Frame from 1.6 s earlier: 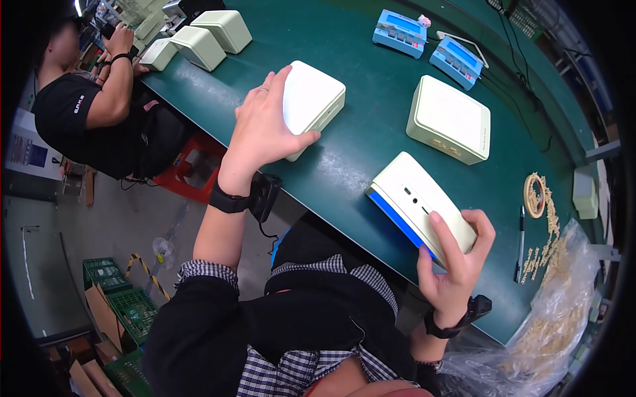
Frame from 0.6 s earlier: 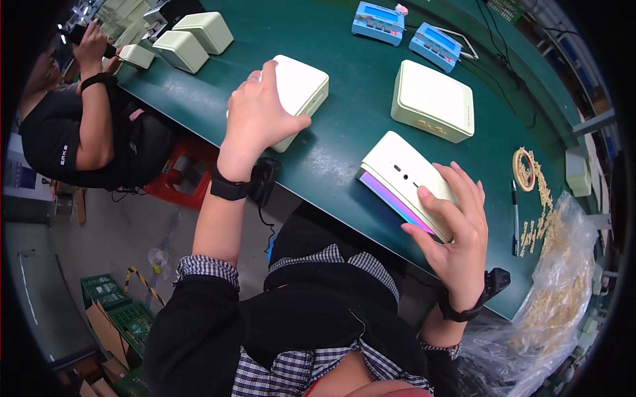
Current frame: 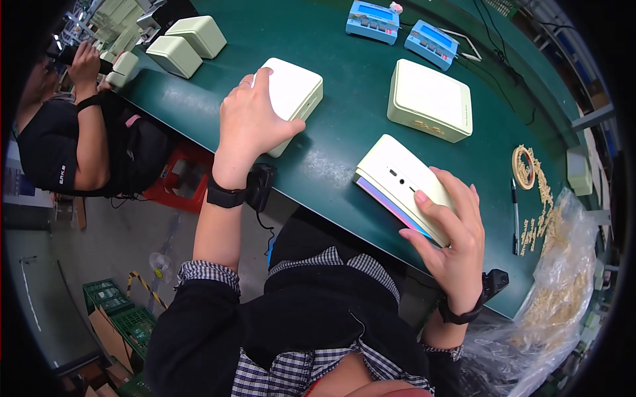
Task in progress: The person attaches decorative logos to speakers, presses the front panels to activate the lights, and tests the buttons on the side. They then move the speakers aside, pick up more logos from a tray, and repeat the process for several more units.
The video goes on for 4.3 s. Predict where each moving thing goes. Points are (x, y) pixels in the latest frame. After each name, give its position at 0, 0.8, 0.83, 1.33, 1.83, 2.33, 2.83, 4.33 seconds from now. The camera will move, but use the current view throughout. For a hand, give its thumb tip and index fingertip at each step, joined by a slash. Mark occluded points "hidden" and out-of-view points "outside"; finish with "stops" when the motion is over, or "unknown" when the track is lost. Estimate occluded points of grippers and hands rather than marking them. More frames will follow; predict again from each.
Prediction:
pale green speaker: (290, 99) (289, 100) (290, 100) (290, 100) (291, 100) (292, 99) (283, 116) (433, 237)
pale green speaker: (403, 189) (399, 190) (399, 191) (396, 189) (396, 190) (399, 189) (408, 183) (470, 201)
pale green speaker: (198, 36) (198, 36) (198, 36) (198, 36) (198, 36) (198, 36) (198, 36) (235, 16)
pale green speaker: (174, 57) (174, 57) (174, 57) (174, 57) (174, 57) (174, 57) (174, 57) (214, 34)
pale green speaker: (123, 68) (123, 68) (123, 68) (123, 68) (123, 68) (123, 68) (123, 68) (184, 37)
left hand: (290, 119)/(267, 72) (289, 120)/(268, 75) (289, 120)/(268, 76) (288, 120)/(266, 77) (288, 120)/(266, 76) (291, 117)/(270, 73) (292, 134)/(260, 81) outside
right hand: (404, 234)/(420, 197) (406, 232)/(418, 199) (405, 232)/(417, 199) (405, 232)/(416, 200) (405, 230)/(417, 200) (406, 226)/(417, 195) (423, 218)/(434, 193) (443, 274)/(481, 239)

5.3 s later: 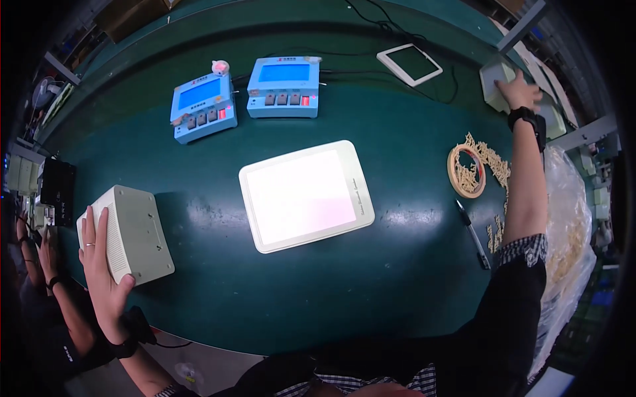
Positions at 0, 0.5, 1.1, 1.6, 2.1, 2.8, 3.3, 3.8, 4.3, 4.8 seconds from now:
pale green speaker: (513, 94) (535, 115) stops
pale green speaker: (498, 81) (526, 103) stops
pale green speaker: (306, 196) (306, 196) (306, 196) (306, 196) (306, 196) (306, 196) (306, 196) (332, 193) (334, 173) (275, 150)
pale green speaker: (136, 236) (138, 230) (139, 233) (140, 224) (165, 272) (216, 318) (277, 356) stops
pale green speaker: (101, 236) (103, 233) (110, 240) (111, 222) (134, 243) (190, 272) (247, 318) (241, 318) stops
pale green speaker: (84, 236) (86, 232) (96, 238) (96, 218) (113, 212) (173, 223) (219, 265) (220, 273) stops
white rectangular plastic frame: (409, 65) (409, 65) (430, 71) (487, 99) stops
bunch of gold script logos: hidden hidden hidden hidden hidden hidden (530, 143) (532, 151) (535, 190) (511, 212)
left hand: (136, 275)/(104, 211) (140, 268)/(107, 205) (130, 246)/(91, 196) (125, 230)/(90, 192) (143, 281)/(109, 210) (199, 331)/(175, 239) (267, 363)/(261, 287) (330, 237)/(279, 150) (265, 150)/(341, 120) (219, 117)/(272, 137)
right hand: (497, 76)/(515, 70) (459, 59)/(464, 68) (458, 64)/(457, 67) (488, 206)/(488, 183) (462, 167)/(459, 148) (496, 154)/(499, 146) (529, 141)/(530, 138) (535, 143)/(536, 138) (542, 191)/(542, 178) unknown

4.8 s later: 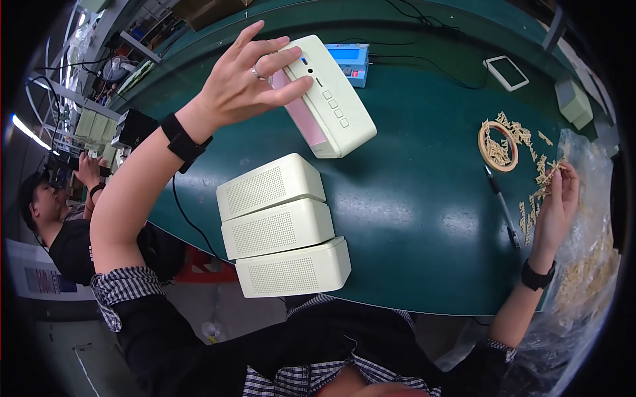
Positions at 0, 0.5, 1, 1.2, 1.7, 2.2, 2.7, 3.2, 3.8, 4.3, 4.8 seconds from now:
pale green speaker: (324, 97) (319, 135) (332, 149) stops
pale green speaker: (269, 186) (269, 186) (269, 186) (269, 186) (269, 186) (269, 186) (269, 186) (269, 186) (282, 192) (236, 198) (236, 198)
bunch of gold script logos: (535, 179) (483, 193) (314, 185) (306, 172) (370, 159) (487, 98) (502, 153) hidden hidden hidden hidden
gold script logo: hidden hidden hidden hidden hidden (519, 120) (557, 120) (458, 120) (291, 180) (248, 162) (203, 110)
gold script logo: hidden hidden hidden hidden hidden hidden hidden (501, 113) (346, 147) (293, 141) (266, 115)
left hand: (287, 76)/(317, 81) (289, 134)/(312, 93) (294, 166)/(295, 134) (279, 151)/(285, 131) (346, 136)/(352, 121) (480, 97)/(470, 102) (504, 133)/(492, 127) (424, 146)/(431, 111) (268, 195)/(276, 182) (241, 177)/(239, 153) (192, 148)/(179, 122)

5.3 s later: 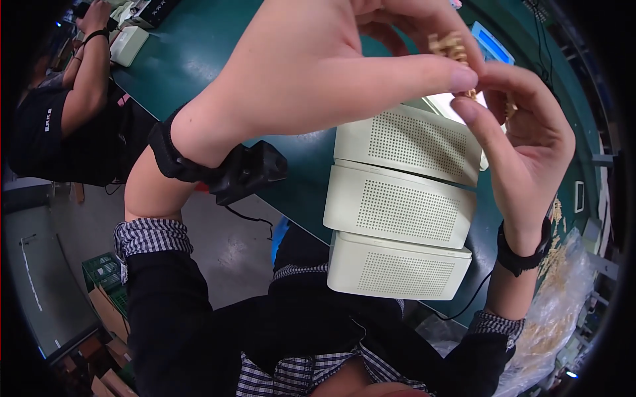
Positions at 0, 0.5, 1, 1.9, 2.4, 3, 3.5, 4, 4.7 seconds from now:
pale green speaker: (399, 206) (399, 206) (399, 206) (399, 206) (399, 206) (399, 206) (399, 206) (399, 206) (330, 151)
pale green speaker: (409, 146) (409, 146) (409, 146) (376, 133) (337, 114) (340, 107) (355, 160) (355, 160) (337, 108)
gold script logo: (452, 58) (429, 123) (423, 121) (387, 134) (340, 111) (338, 106) (314, 101) stops
gold script logo: (510, 107) (496, 118) (485, 126) hidden hidden (451, 130) (392, 192) (331, 152) (333, 158)
left hand: (467, 91)/(473, 75) (389, 119)/(407, 115) (378, 123)/(396, 114) (379, 127)/(375, 114) (347, 114)/(339, 107) (326, 108)/(329, 97) (354, 182)/(415, 140) (278, 133)/(282, 120) (321, 144)/(308, 73)
right hand: (464, 109)/(472, 64) (457, 139)/(454, 124) (450, 140)/(444, 126) (387, 122)/(388, 120) (356, 118)/(352, 100) (431, 135)/(444, 74) (390, 192)/(419, 119) (353, 163)/(336, 150) (359, 171)/(339, 155)

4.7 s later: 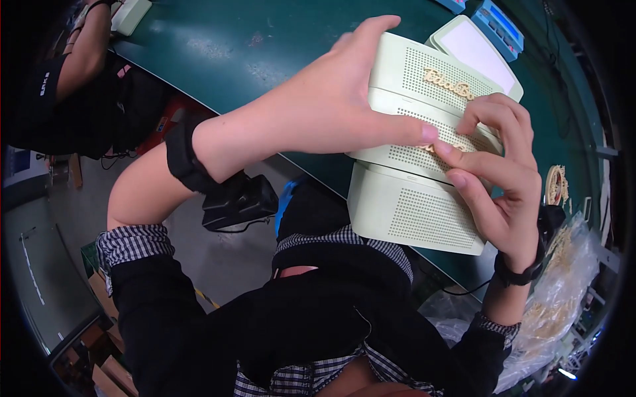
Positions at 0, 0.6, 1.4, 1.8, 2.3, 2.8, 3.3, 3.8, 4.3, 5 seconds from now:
pale green speaker: (419, 210) (419, 210) (419, 210) (419, 210) (419, 210) (390, 168) (385, 167) (385, 165) (398, 170) (386, 168)
pale green speaker: (422, 137) (410, 145) (378, 107) (397, 111) stops
pale green speaker: (437, 79) (425, 95) (389, 62) (403, 68) stops
gold script logo: (439, 149) (416, 150) (376, 102) (405, 113) stops
gold script logo: hidden hidden hidden (555, 221) (550, 211) (402, 185) (386, 170) (387, 169) (411, 174) (392, 172)
left hand: (420, 126)/(398, 24) (397, 140)/(380, 55) (371, 103)/(358, 45) (328, 211)/(365, 118) (349, 208)/(380, 141) (345, 212)/(374, 130) (341, 221)/(375, 144) (342, 211)/(370, 130) (384, 164)/(336, 73) (375, 170)/(338, 77)
right hand: (460, 171)/(444, 146) (440, 148)/(464, 85) (387, 103)/(418, 38) (548, 225)/(560, 215) (537, 214)/(545, 208) (406, 207)/(404, 184) (395, 197)/(390, 167) (397, 202)/(400, 171) (470, 185)/(490, 138) (402, 163)/(454, 126)

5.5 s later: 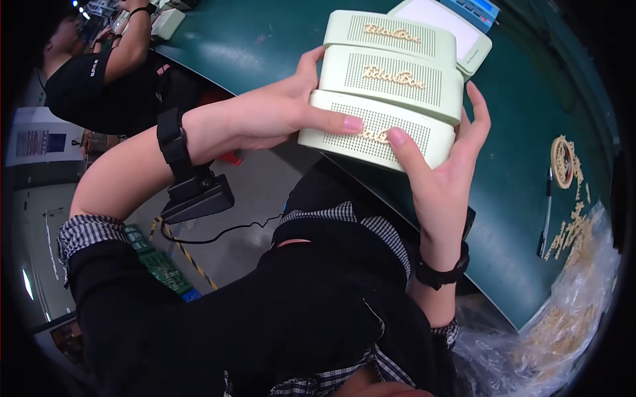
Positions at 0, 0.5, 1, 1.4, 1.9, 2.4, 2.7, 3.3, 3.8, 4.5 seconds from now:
pale green speaker: (376, 132) (357, 153) (501, 224) (512, 220) (513, 222) (511, 221) (512, 221) (520, 186) (532, 174) (532, 174)
pale green speaker: (392, 81) (384, 74) (365, 120) (371, 146) (377, 151) (376, 152) (378, 150) (440, 174) (432, 161) (463, 133)
pale green speaker: (391, 36) (391, 36) (391, 36) (391, 36) (391, 36) (391, 36) (391, 36) (391, 36) (350, 53) (351, 77)
gold script logo: (393, 34) (393, 34) (393, 34) (393, 34) (393, 34) (393, 34) (393, 34) (393, 34) (327, 65) hidden
gold script logo: (394, 76) (384, 61) (342, 136) hidden hidden hidden hidden hidden hidden hidden
gold script logo: (375, 135) (355, 155) (477, 249) (488, 236) (487, 236) (487, 234) (488, 236) hidden hidden hidden
left hand: (374, 127)/(332, 58) (351, 82)/outside (315, 130)/(340, 99) (340, 165)/(401, 104) (333, 169)/(405, 109) (333, 169)/(404, 110) (334, 168)/(406, 108) (401, 195)/(491, 146) (330, 73)/(347, 36) (320, 102)/(372, 42)
right hand: (396, 128)/(460, 85) (373, 164)/(411, 116) (476, 263)/(503, 268) (493, 253)/(546, 201) (492, 259)/(546, 201) (491, 258)/(545, 199) (491, 259)/(545, 201) (494, 220)/(547, 170) (419, 213)/(443, 160) (451, 171)/(482, 129)

